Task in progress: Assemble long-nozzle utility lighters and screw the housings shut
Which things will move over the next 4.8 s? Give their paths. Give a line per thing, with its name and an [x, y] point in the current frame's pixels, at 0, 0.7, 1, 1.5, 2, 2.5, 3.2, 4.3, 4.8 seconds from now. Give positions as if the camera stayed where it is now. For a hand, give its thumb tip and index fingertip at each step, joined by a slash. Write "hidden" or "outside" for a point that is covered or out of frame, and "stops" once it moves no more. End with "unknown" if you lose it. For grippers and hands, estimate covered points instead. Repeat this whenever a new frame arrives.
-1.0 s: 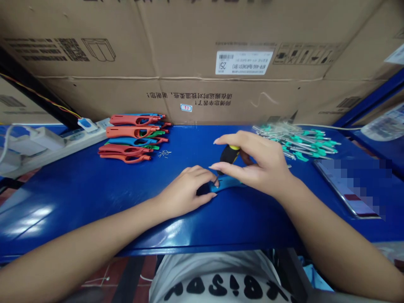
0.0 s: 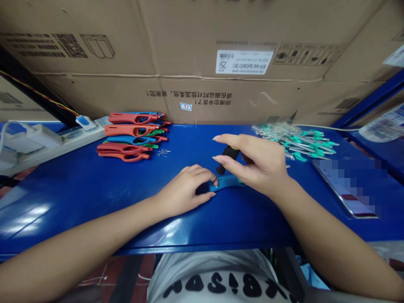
black and yellow screwdriver: [227, 158] [222, 160] [224, 158] [220, 156] [221, 153] [222, 154] [224, 155] [221, 160] [218, 161]
right hand: [218, 159]/[210, 141] [217, 163]/[205, 141] [216, 165]/[206, 142] [223, 153]/[208, 134] [227, 146]/[211, 130] [221, 151]/[210, 135] [217, 152]/[211, 140] [220, 154]/[209, 149] [221, 156]/[202, 140]

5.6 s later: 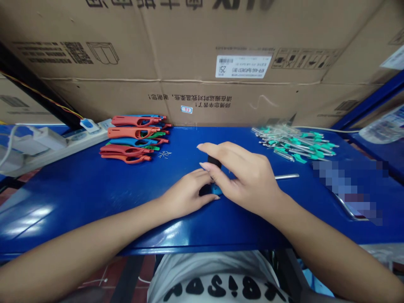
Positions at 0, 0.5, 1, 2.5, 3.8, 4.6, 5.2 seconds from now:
blue long-nozzle lighter: [218, 189] [224, 187] [217, 187] [211, 133] [206, 127] stops
red lighter housing half: [134, 122] [134, 122] [134, 122] [134, 122] hidden [144, 115] [140, 96]
red lighter housing half: [134, 120] [134, 120] [134, 120] [134, 120] hidden [146, 114] [146, 99]
left hand: [219, 196]/[220, 187] [218, 196]/[219, 187] [216, 195]/[219, 187] [196, 136]/[200, 132] [163, 97]/[155, 111] [156, 123]/[154, 118] [160, 107]/[162, 109]
right hand: [209, 163]/[198, 148] [220, 168]/[201, 158] [209, 170]/[191, 154] [261, 146]/[257, 138] [253, 151]/[244, 149] [251, 153]/[243, 152] [249, 154]/[242, 153]

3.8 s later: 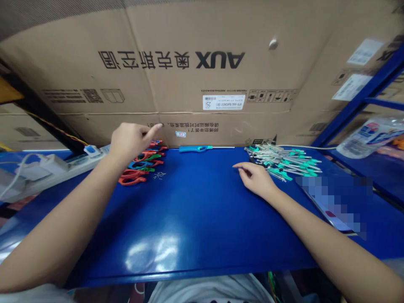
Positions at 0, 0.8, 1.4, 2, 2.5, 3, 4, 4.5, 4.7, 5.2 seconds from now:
red lighter housing half: hidden [145, 143] [146, 135] [205, 195] [196, 196] [200, 193] [206, 202] [203, 199] [203, 198] [199, 197]
red lighter housing half: hidden [145, 142] [146, 132] [205, 192] [196, 193] [200, 186] [203, 186] [195, 181] stops
metal nozzle with green collar and wires: hidden hidden hidden hidden hidden hidden hidden hidden [285, 156] [276, 148]
left hand: [159, 127]/[152, 137] [153, 147]/[151, 143] [156, 135]/[159, 136] [215, 208]/[222, 188] [191, 199]/[194, 190] [193, 199]/[194, 183] [194, 212]/[194, 202] [189, 203]/[188, 198] [189, 203]/[188, 197] [184, 201]/[182, 196]
right hand: [240, 170]/[232, 168] [238, 172]/[232, 171] [237, 172]/[230, 172] [214, 209]/[209, 201] [213, 206]/[219, 202] [224, 180]/[225, 184] [280, 158]/[277, 154] [282, 162]/[283, 158] [282, 161]/[282, 160] [269, 148]/[267, 146]

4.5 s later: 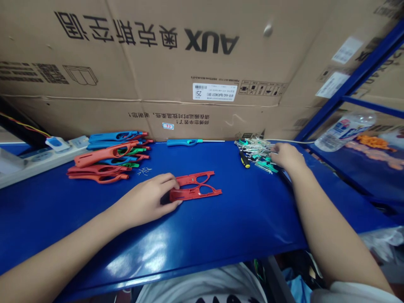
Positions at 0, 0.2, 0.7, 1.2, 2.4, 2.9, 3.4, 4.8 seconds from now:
red lighter housing half: [194, 194] [193, 194] [190, 193] [184, 191] [186, 192] stops
metal nozzle with green collar and wires: hidden [273, 150] [266, 142] [213, 175] [210, 190] [210, 190] [210, 183] [209, 190]
left hand: [179, 200]/[178, 194] [179, 200]/[177, 194] [173, 198]/[172, 193] [182, 195]/[185, 177] [179, 192]/[184, 191] [178, 194]/[181, 193] [179, 193]/[183, 190] [181, 197]/[184, 194]
right hand: [270, 155]/[271, 152] [269, 155]/[270, 154] [259, 142]/[258, 140] [218, 180]/[213, 175] [211, 193]/[209, 192] [212, 192]/[210, 193] [215, 185]/[211, 184] [213, 189]/[209, 191]

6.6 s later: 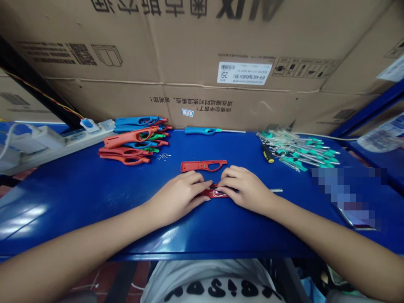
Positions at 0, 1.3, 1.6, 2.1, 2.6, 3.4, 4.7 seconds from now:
metal nozzle with green collar and wires: [223, 194] [227, 192] [227, 191] [227, 191] [228, 191] [227, 191] [248, 185]
left hand: [209, 198]/[214, 187] [210, 197]/[216, 194] [210, 196]/[217, 194] [210, 197]/[214, 194] [210, 197]/[213, 195] [209, 197]/[215, 195] [206, 193]/[210, 191]
right hand: [219, 188]/[219, 191] [229, 191]/[229, 191] [228, 192]/[225, 192] [226, 191]/[229, 190] [227, 190]/[230, 189] [228, 189]/[228, 193] [296, 156]/[292, 152]

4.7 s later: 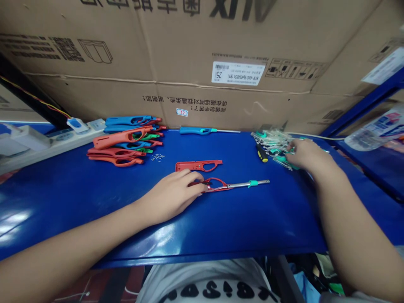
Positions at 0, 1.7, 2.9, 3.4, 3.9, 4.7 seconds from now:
red lighter housing half: [209, 186] [209, 186] [206, 187] [199, 187] stops
metal nozzle with green collar and wires: [243, 184] [243, 184] [225, 188] [264, 181] stops
green plastic trigger: hidden [253, 154] [214, 184] [210, 184] stops
left hand: [201, 194]/[205, 192] [200, 193]/[206, 192] [204, 192]/[205, 193] [204, 193]/[207, 184] [204, 192]/[206, 185] [204, 193]/[209, 182]
right hand: [288, 155]/[285, 151] [257, 152]/[258, 151] [223, 185]/[222, 186] [219, 187]/[219, 189] [219, 186]/[218, 190] [221, 189]/[220, 191]

